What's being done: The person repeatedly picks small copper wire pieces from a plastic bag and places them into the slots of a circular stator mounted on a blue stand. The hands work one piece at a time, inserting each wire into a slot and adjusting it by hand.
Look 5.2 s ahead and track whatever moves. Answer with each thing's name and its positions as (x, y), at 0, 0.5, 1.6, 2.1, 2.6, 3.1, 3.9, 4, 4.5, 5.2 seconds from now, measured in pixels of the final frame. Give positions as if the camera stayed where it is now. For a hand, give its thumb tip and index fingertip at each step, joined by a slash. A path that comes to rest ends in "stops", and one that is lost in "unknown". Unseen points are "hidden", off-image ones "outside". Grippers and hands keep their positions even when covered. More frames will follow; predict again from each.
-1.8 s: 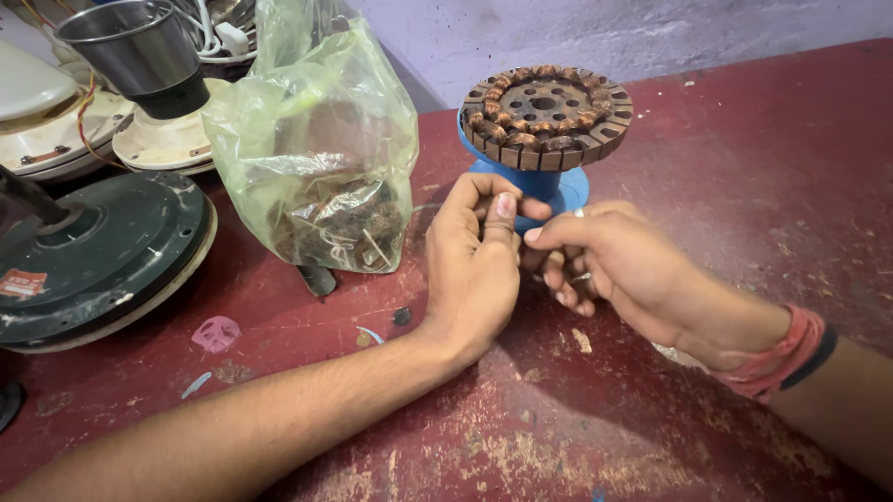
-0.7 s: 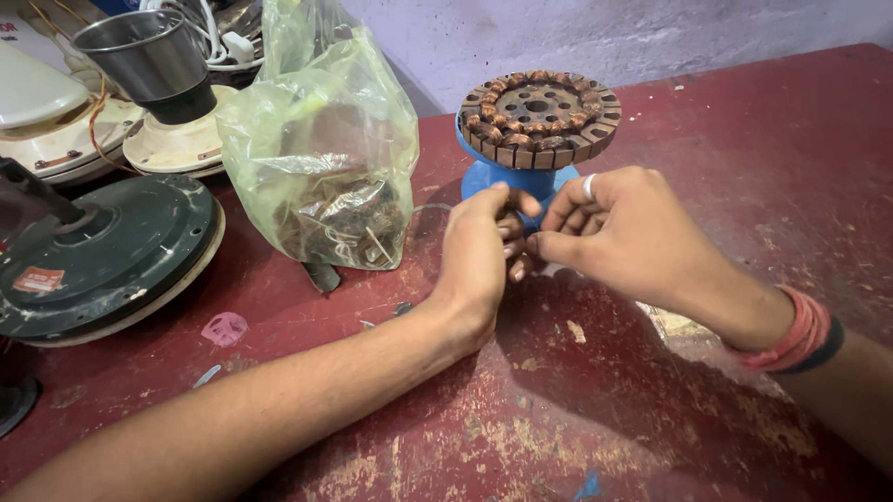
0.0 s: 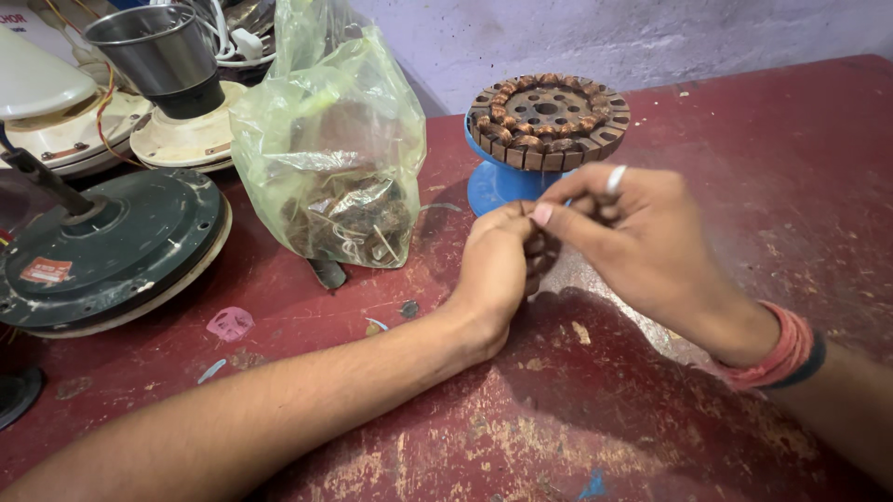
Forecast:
left hand: (536, 218)/(549, 229) (542, 194)/(567, 216) (529, 198)/(527, 232) (530, 203)/(546, 223) (535, 199)/(541, 222) (531, 194)/(554, 222) (556, 200)/(566, 245) (571, 201)/(566, 257) (586, 218)/(609, 259) (558, 207)/(542, 208)
right hand: (545, 214)/(536, 212) (561, 251)/(568, 270) (657, 125)/(648, 180) (539, 269)/(530, 256) (586, 199)/(555, 211) (561, 255)/(545, 242) (569, 168)/(559, 176) (564, 182)/(571, 184) (664, 128)/(647, 156) (648, 178)/(652, 213)

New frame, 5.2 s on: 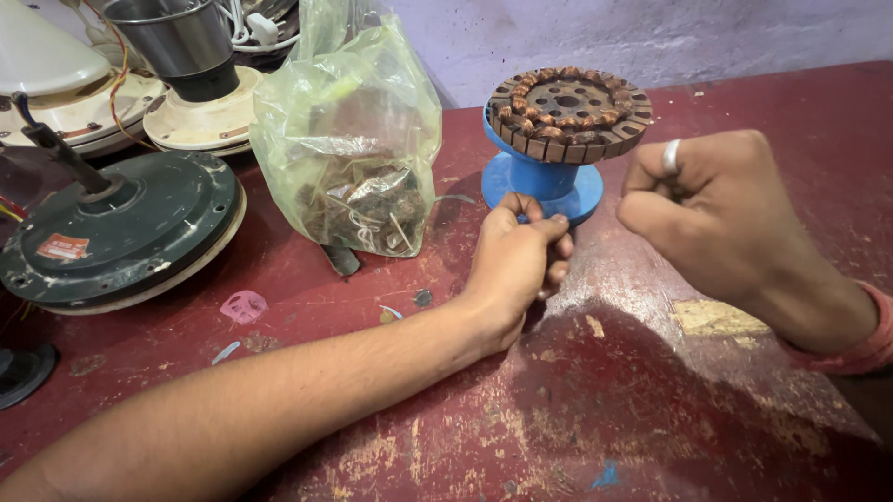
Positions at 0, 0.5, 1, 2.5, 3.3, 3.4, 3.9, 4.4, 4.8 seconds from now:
translucent green plastic bag of wire scraps: (349, 142) (349, 142) (349, 142) (349, 142) (349, 142) (339, 127) (318, 92) (317, 113) (333, 119)
left hand: (561, 218)/(546, 218) (535, 209)/(545, 232) (536, 190)/(567, 231) (530, 169)/(567, 194) outside (337, 15)/outside outside outside outside
right hand: (648, 197)/(650, 230) (605, 303)/(623, 316) (569, 300)/(595, 287) (567, 248)/(552, 203) (641, 136)/(643, 117) (625, 146)/(627, 128) outside (310, 57)/(315, 59) (376, 62)/(336, 43)

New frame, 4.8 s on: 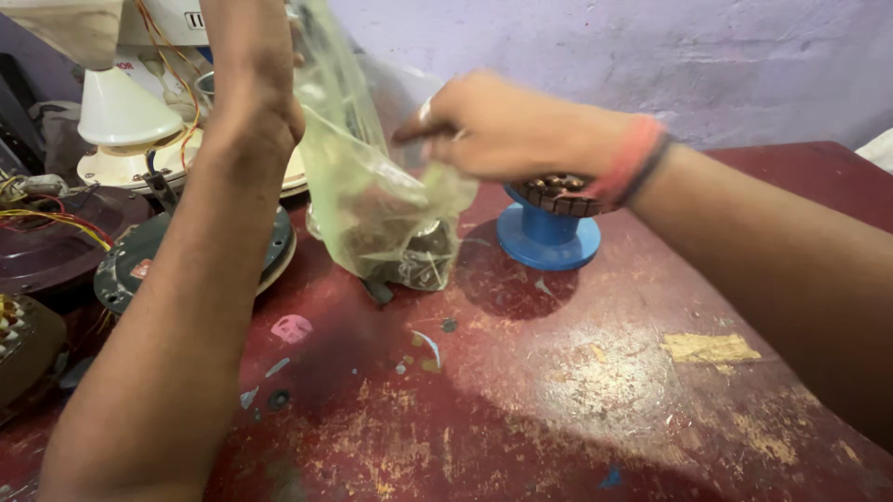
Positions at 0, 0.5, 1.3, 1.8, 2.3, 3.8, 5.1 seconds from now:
translucent green plastic bag of wire scraps: (385, 179) (409, 183) stops
left hand: outside (473, 88)/(459, 65) (565, 218)/(577, 236) (581, 238)/(586, 254) (597, 246)/(597, 243) (602, 261)/(598, 268) (575, 225)/(566, 249)
right hand: (438, 149)/(408, 134) (582, 240)/(567, 258) (588, 232)/(578, 238) (639, 237)/(658, 272) (605, 321)/(631, 330) (625, 227)/(621, 238) (605, 242)/(601, 252)

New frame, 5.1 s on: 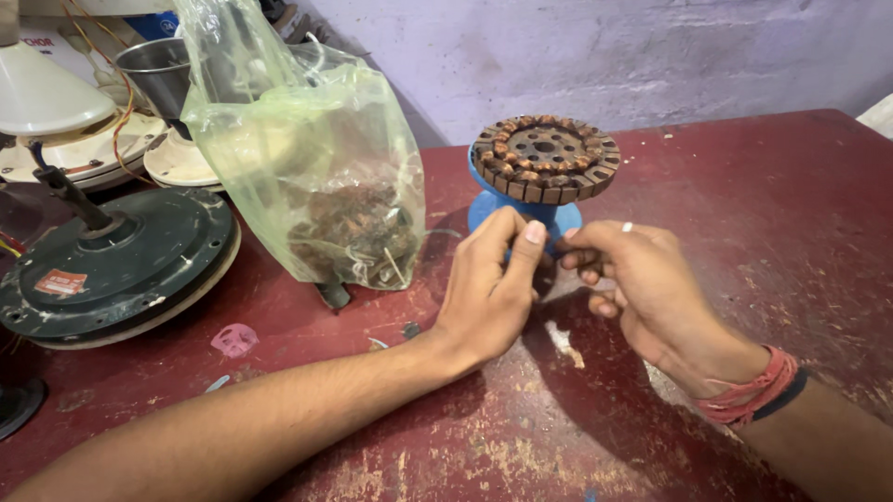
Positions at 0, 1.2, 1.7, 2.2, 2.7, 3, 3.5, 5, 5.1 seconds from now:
translucent green plastic bag of wire scraps: (320, 173) (320, 173) (320, 173) (320, 173) (315, 181) (319, 184) (270, 206) stops
left hand: (538, 225)/(530, 252) (547, 249)/(557, 255) (582, 297)/(551, 333) (521, 174)/(545, 151) (248, 70)/(268, 72) (306, 145)/(305, 137) (307, 38)/(302, 22) (556, 218)/(566, 229) (556, 217)/(565, 227)
right hand: (579, 239)/(575, 251) (585, 221)/(555, 235) (582, 230)/(563, 229) (553, 266)/(539, 288) (507, 301)/(511, 326) (543, 258)/(534, 274) (572, 212)/(575, 203) (576, 163)/(581, 179) (577, 160)/(582, 175)

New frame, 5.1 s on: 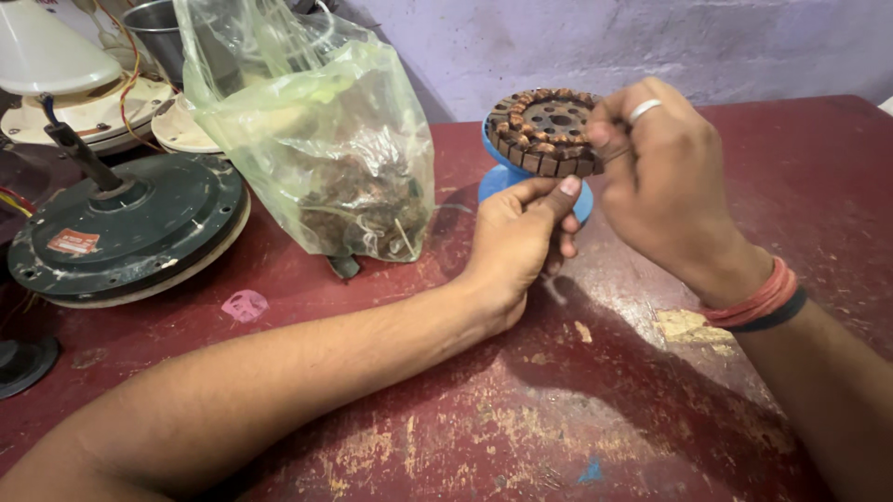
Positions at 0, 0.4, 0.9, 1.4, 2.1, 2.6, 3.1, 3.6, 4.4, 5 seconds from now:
left hand: (574, 183)/(581, 195) (568, 187)/(574, 191) (557, 197)/(571, 187) (556, 212)/(565, 189) (534, 192)/(552, 208) (555, 199)/(562, 198) (562, 226)/(574, 218) (546, 208)/(560, 216) (544, 213)/(550, 232) (539, 212)/(546, 219)
right hand: (600, 125)/(604, 141) (588, 154)/(590, 145) (600, 151)/(610, 160) (603, 157)/(608, 174) (540, 219)/(546, 216) (580, 182)/(569, 194) (595, 179)/(591, 185) (553, 234)/(547, 236) (600, 209)/(587, 222) (590, 199)/(571, 223)

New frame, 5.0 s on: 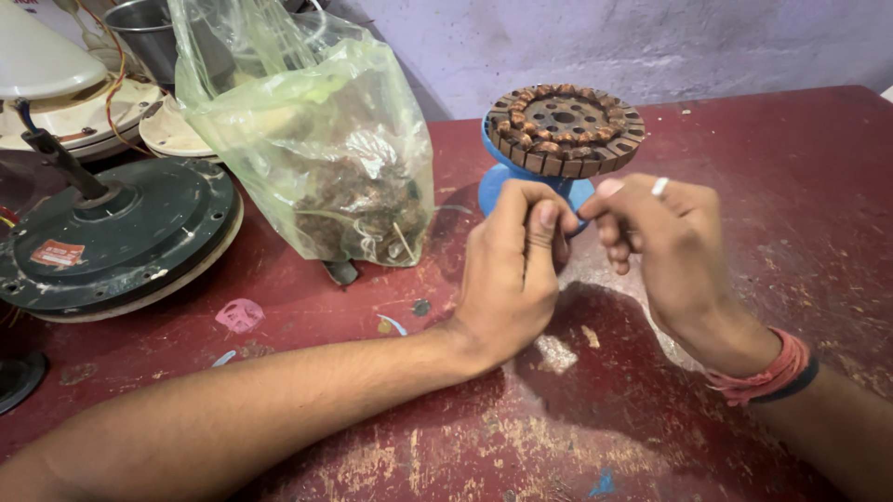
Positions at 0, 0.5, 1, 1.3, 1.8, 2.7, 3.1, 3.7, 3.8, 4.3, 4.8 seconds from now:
left hand: (554, 211)/(560, 218) (571, 221)/(581, 238) (577, 207)/(580, 216) (559, 200)/(564, 217) (562, 199)/(549, 232) (587, 214)/(580, 238) (584, 216)/(561, 250) (561, 199)/(558, 229) (560, 199)/(560, 230) (595, 242)/(594, 241) (567, 202)/(565, 233)
right hand: (606, 196)/(586, 221) (621, 184)/(615, 193) (575, 228)/(569, 247) (576, 219)/(565, 250) (603, 209)/(595, 229) (588, 190)/(574, 191) (603, 184)/(586, 188) (566, 245)/(566, 262) (551, 259)/(550, 275) (609, 187)/(592, 201) (575, 232)/(573, 251)

